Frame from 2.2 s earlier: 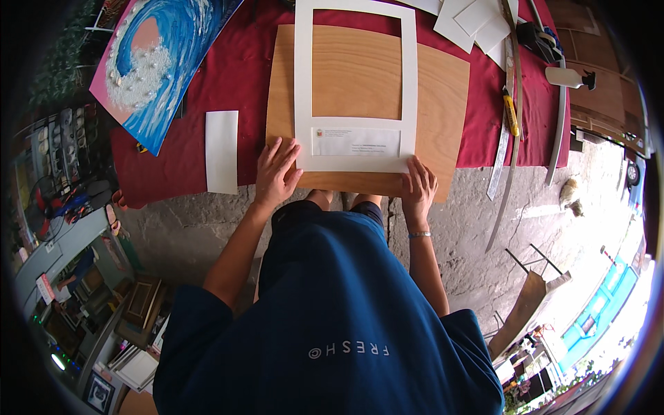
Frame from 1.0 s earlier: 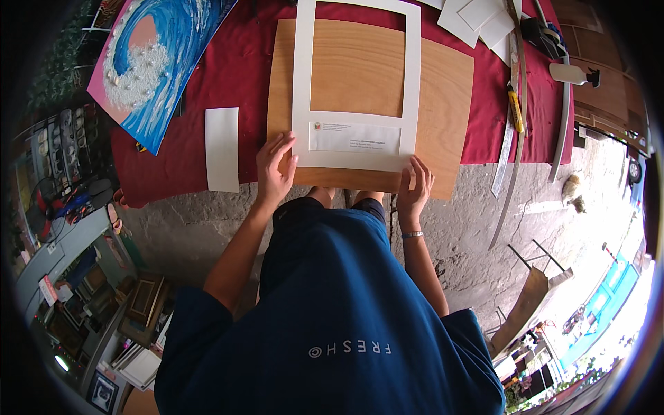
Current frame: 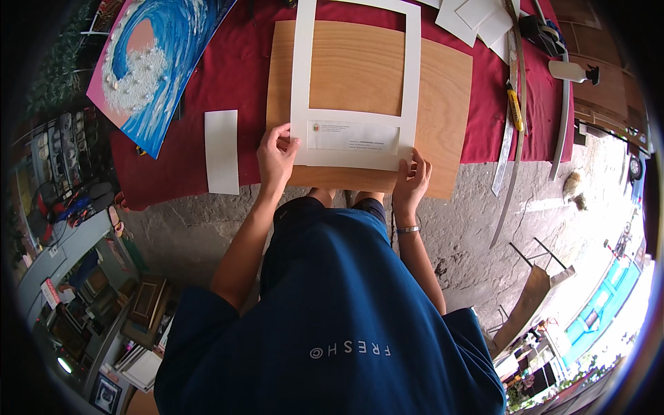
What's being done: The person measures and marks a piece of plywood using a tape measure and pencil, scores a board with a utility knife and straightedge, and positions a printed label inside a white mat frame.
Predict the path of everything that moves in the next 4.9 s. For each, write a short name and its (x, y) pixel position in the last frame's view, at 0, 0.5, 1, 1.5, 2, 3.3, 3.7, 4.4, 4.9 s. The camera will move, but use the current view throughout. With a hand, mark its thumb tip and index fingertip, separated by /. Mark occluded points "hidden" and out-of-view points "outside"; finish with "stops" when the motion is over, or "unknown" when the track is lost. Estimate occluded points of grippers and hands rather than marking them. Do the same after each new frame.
right hand: (404, 162)/(413, 150) (403, 161)/(413, 150) (402, 164)/(414, 149) (398, 164)/(413, 148) (385, 171)/(413, 148) stops

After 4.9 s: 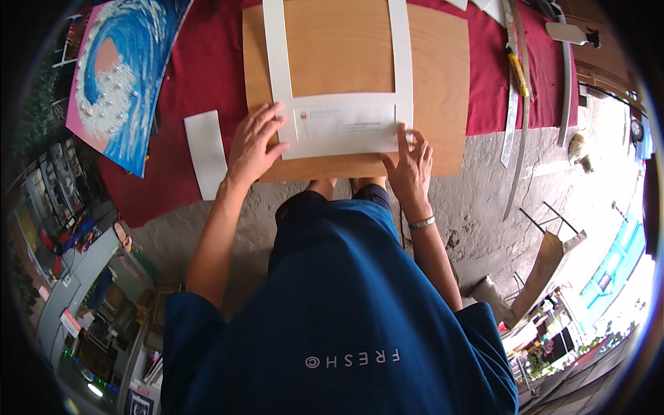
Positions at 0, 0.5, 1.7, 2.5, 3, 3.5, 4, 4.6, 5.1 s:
white mat frame with two openings: (344, 99) (345, 97) (345, 100) (345, 100) (345, 100) (345, 100) (345, 99) (329, 91) (222, 96)
white printed envelope label: (345, 121) (345, 121) (345, 121) (345, 121) (345, 121) (345, 121) (345, 121) (345, 121) (361, 124)
left hand: (286, 143)/(282, 121) (289, 141)/(284, 117) outside unknown
right hand: (385, 157)/(404, 125) (385, 152)/(406, 122) (405, 217)/(406, 216) (427, 195)/(427, 195) (448, 193)/(450, 198) (427, 143)/(427, 136) (409, 131)/(414, 122) (412, 126)/(421, 103) (390, 129)/(395, 105)

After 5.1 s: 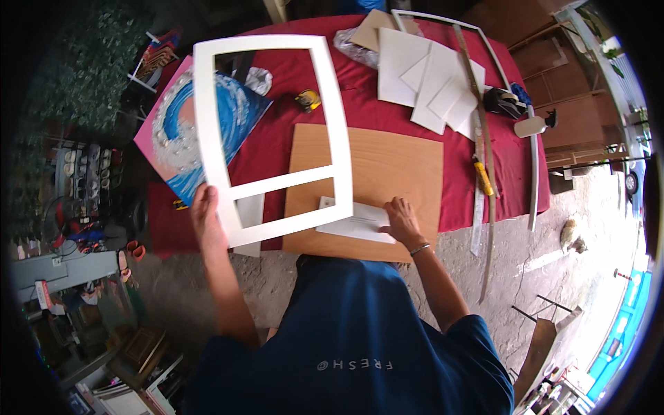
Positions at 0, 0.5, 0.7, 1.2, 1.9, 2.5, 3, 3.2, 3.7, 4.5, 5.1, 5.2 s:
white mat frame with two openings: (282, 182) (314, 187) (348, 193) (381, 213) (387, 220) (390, 221) (380, 218) (365, 228) (340, 227) (391, 200) stops
white printed envelope label: (358, 221) (443, 129) (454, 109) (461, 118) (461, 118) (461, 118) (456, 115) (447, 112) (436, 156) (388, 216) stops
left hand: (209, 189)/(214, 184) (236, 194)/(239, 187) (269, 195)/(271, 191) (335, 204)/(333, 202) (316, 198)/(316, 196) (316, 200)/(316, 200) (302, 218)/(304, 217) (281, 243)/(284, 242) (258, 250)/(260, 246) (345, 176)/(346, 177) (349, 182)/(343, 180) (348, 183)/(343, 178)
right hand: (380, 227)/(384, 209) (454, 151)/(453, 145) (463, 132)/(463, 132) (448, 153)/(432, 150) (446, 167)/(440, 167) (446, 167)/(440, 167) (442, 137)/(458, 140) (432, 131)/(452, 137) (451, 172)/(448, 169) (430, 213)/(434, 203) (419, 221)/(436, 212) (418, 223)/(434, 214)

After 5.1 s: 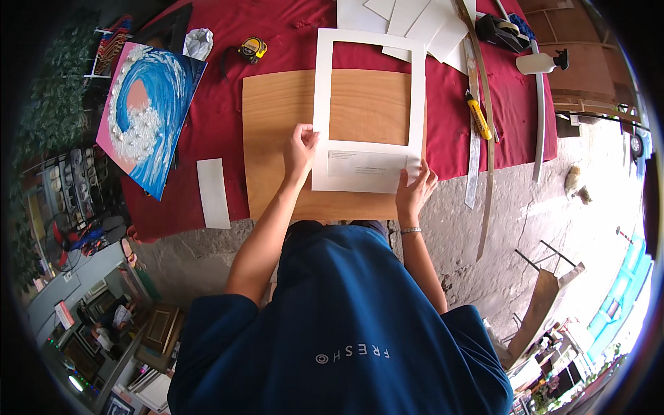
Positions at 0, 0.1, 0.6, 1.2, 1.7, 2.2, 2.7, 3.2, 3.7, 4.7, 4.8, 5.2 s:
white mat frame with two openings: (368, 146) (368, 146) (364, 148) (361, 149) (360, 149) (361, 148) (361, 148) (360, 148) (361, 145) (358, 143) (377, 142) (400, 142)
left hand: (318, 132)/(312, 129) (318, 132)/(311, 128) (313, 134)/(308, 128) (310, 137)/(305, 130) (310, 137)/(305, 130) (310, 139)/(305, 131) (310, 139)/(306, 130) (310, 138)/(305, 131) (303, 155)/(298, 153) (306, 153)/(302, 142) (310, 156)/(308, 144) (314, 154)/(309, 129)
right hand: (406, 171)/(425, 160) (405, 172)/(424, 163) (401, 173)/(419, 166) (403, 174)/(415, 166) (409, 173)/(414, 165) (410, 173)/(414, 164) (410, 172)/(414, 164) (410, 172)/(414, 163) (412, 172)/(415, 165) (433, 158)/(426, 159) (434, 159)/(433, 155) (456, 163)/(461, 151)

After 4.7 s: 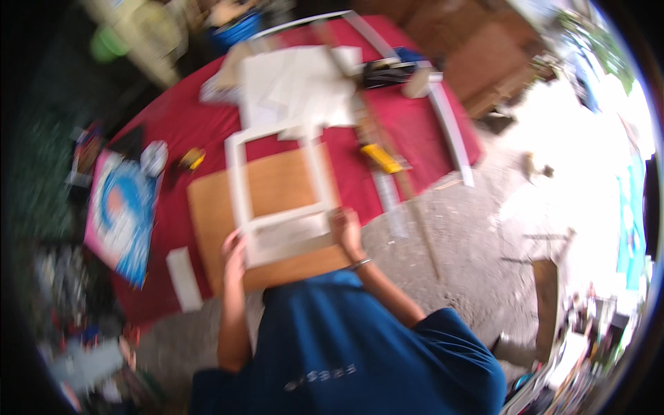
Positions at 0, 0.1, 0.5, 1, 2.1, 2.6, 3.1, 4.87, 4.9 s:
white mat frame with two openings: (285, 217) (299, 211) (303, 204) (265, 206) (212, 268) (280, 220) (292, 219) (286, 215) (281, 216)
left hand: (249, 235)/(245, 227) (251, 237)/(248, 227) (244, 232)/(238, 214) (174, 209)/(170, 197) (141, 298)/(136, 287) (223, 237)/(215, 220) (253, 238)/(246, 227) (253, 232)/(252, 229) (246, 236)/(245, 232)
right hand: (352, 208)/(346, 212) (352, 209)/(350, 206) (359, 204)/(359, 191) (331, 182)/(327, 179) (269, 251)/(270, 251) (334, 233)/(335, 229) (336, 237)/(341, 232) (330, 241)/(328, 235) (327, 241)/(325, 234)

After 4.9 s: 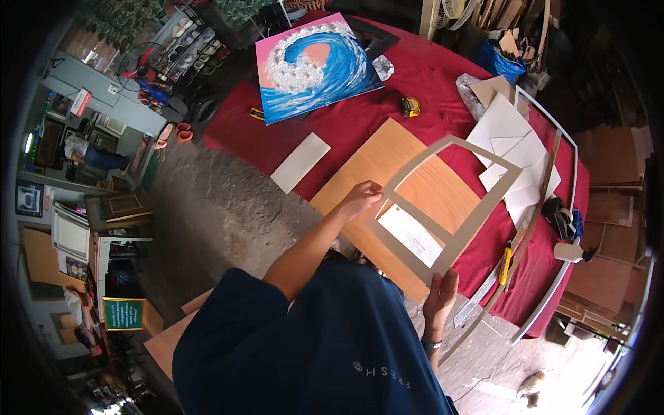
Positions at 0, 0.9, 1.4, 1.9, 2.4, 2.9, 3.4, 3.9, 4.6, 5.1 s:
white mat frame with two openings: (420, 216) (301, 76) (298, 89) stops
white printed envelope label: (411, 234) (411, 234) (411, 234) (411, 234) (412, 242) (407, 239) (324, 171) (320, 129) (307, 140) (307, 140)
blank white mat board strip: (301, 163) (301, 163) (301, 158) (305, 157) (310, 157) (304, 158) (298, 151) (302, 145) (291, 144) (289, 159)
left hand: (382, 195)/(382, 192) (254, 88)/(254, 84) (301, 188)/(293, 160) (303, 186)/(292, 151) (308, 183)/(295, 151) (310, 180)/(287, 159) (302, 179)/(285, 154) (309, 169)/(294, 144) (313, 170)/(287, 149) (288, 275)/(278, 275)
right hand: (439, 272)/(441, 266) (326, 165)/(339, 154) (316, 166)/(331, 149) (331, 163)/(340, 164) (400, 254)/(425, 229) (403, 237)/(417, 225) (345, 170)/(339, 172) (339, 208)/(340, 207) (381, 224)/(379, 222) (317, 201)/(319, 199)

